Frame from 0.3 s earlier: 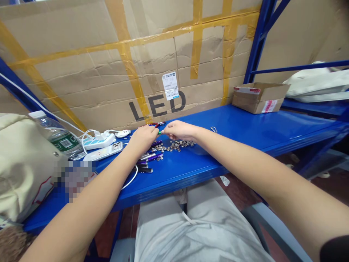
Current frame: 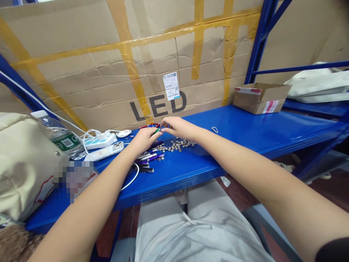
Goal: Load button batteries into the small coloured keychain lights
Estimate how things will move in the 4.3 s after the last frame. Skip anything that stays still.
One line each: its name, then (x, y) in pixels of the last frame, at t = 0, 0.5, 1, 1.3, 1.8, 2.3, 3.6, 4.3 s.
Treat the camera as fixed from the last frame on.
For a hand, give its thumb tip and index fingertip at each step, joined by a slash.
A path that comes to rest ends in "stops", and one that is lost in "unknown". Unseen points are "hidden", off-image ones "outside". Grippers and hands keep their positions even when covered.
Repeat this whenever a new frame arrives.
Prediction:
green keychain light: (158, 131) (158, 135) (160, 135) (157, 129) (154, 132) (155, 130) (157, 132) (145, 131)
small carabiner clip: hidden hidden hidden hidden (190, 129) (161, 126) (160, 126) hidden
right hand: (162, 130)/(161, 129) (162, 133)/(167, 136) (163, 136)/(170, 137) (173, 122)/(177, 124) (189, 130)/(192, 131) (163, 134)/(166, 133) (165, 130)/(166, 129) (172, 130)/(172, 130)

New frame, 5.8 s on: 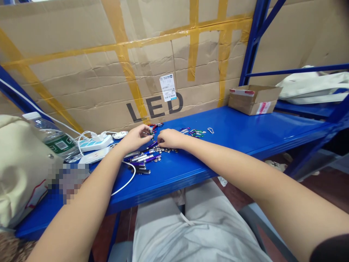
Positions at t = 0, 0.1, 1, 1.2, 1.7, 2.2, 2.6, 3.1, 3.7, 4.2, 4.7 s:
green keychain light: (149, 131) (150, 131) (151, 132) (151, 132) (147, 133) (150, 135) (151, 136) (154, 137) stops
left hand: (154, 137)/(152, 133) (154, 138)/(152, 133) (154, 138)/(155, 134) (154, 137)/(155, 134) (151, 133)/(153, 131) (152, 139)/(154, 135) stops
right hand: (159, 145)/(160, 145) (159, 145)/(160, 145) (157, 132)/(156, 131) (157, 131)/(157, 132) (159, 129)/(158, 128) (168, 148)/(166, 148) (165, 149)/(163, 148) (166, 136)/(163, 135) (165, 134)/(160, 134) (168, 136)/(166, 135) (164, 133)/(164, 133)

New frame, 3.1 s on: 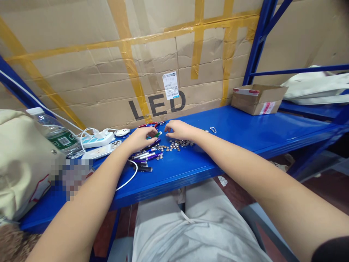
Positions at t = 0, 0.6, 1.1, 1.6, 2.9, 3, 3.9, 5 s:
green keychain light: (156, 135) (156, 134) (156, 135) (156, 134) (154, 129) (154, 130) (153, 128) (155, 132)
left hand: (158, 139)/(159, 136) (157, 138)/(158, 135) (157, 138)/(159, 135) (157, 138)/(158, 134) (155, 133)/(155, 130) (156, 133)/(155, 130) (154, 132)/(153, 129) (156, 135)/(156, 132)
right hand: (167, 135)/(165, 133) (167, 133)/(162, 132) (170, 134)/(168, 133) (166, 131)/(166, 131) (165, 138)/(165, 137) (165, 139)/(165, 139) (159, 134)/(156, 133) (171, 138)/(172, 140)

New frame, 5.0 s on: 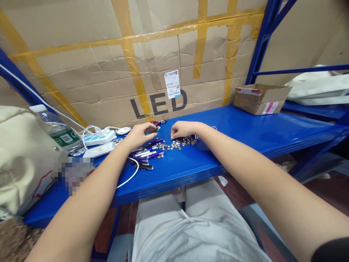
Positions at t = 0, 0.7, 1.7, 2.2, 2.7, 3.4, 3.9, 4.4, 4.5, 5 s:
right hand: (173, 137)/(173, 139) (164, 127)/(164, 127) (169, 142)/(169, 141) (174, 141)/(172, 141) (162, 130)/(162, 128) (190, 129)/(189, 128) (179, 137)/(178, 136) (187, 136)/(185, 136) (186, 136)/(185, 136) (164, 124)/(165, 125)

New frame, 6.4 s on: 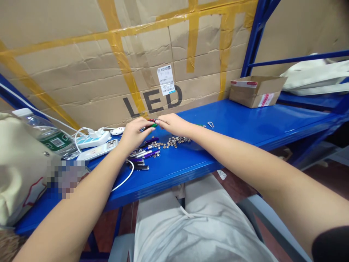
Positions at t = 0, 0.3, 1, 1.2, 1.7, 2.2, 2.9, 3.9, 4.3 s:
small carabiner clip: hidden hidden hidden hidden (187, 119) (157, 121) (155, 127) (157, 119) (158, 119)
right hand: (155, 121)/(161, 128) (156, 117)/(162, 128) (155, 116)/(164, 126) (180, 118)/(186, 121) (188, 123)/(193, 123) (157, 118)/(159, 125) (155, 132)/(160, 134) (157, 121)/(160, 126) (157, 122)/(161, 127)

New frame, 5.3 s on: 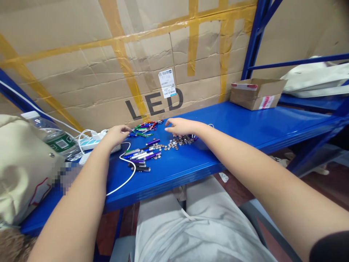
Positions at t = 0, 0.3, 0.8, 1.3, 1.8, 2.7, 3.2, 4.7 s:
silver keychain light: hidden hidden (136, 143) (150, 135) (152, 136) (154, 136) (155, 136) (156, 138)
left hand: (132, 133)/(132, 131) (142, 144)/(140, 144) (140, 145)/(141, 143) (155, 138)/(153, 132) (158, 140)/(157, 140) (158, 141)/(156, 142) (158, 142)/(157, 142) (159, 141)/(159, 140)
right hand: (165, 130)/(165, 128) (168, 129)/(169, 130) (167, 135)/(166, 135) (176, 136)/(174, 136) (174, 138)/(170, 137) (171, 136)/(170, 134) (159, 133)/(157, 131) (175, 137)/(174, 136)

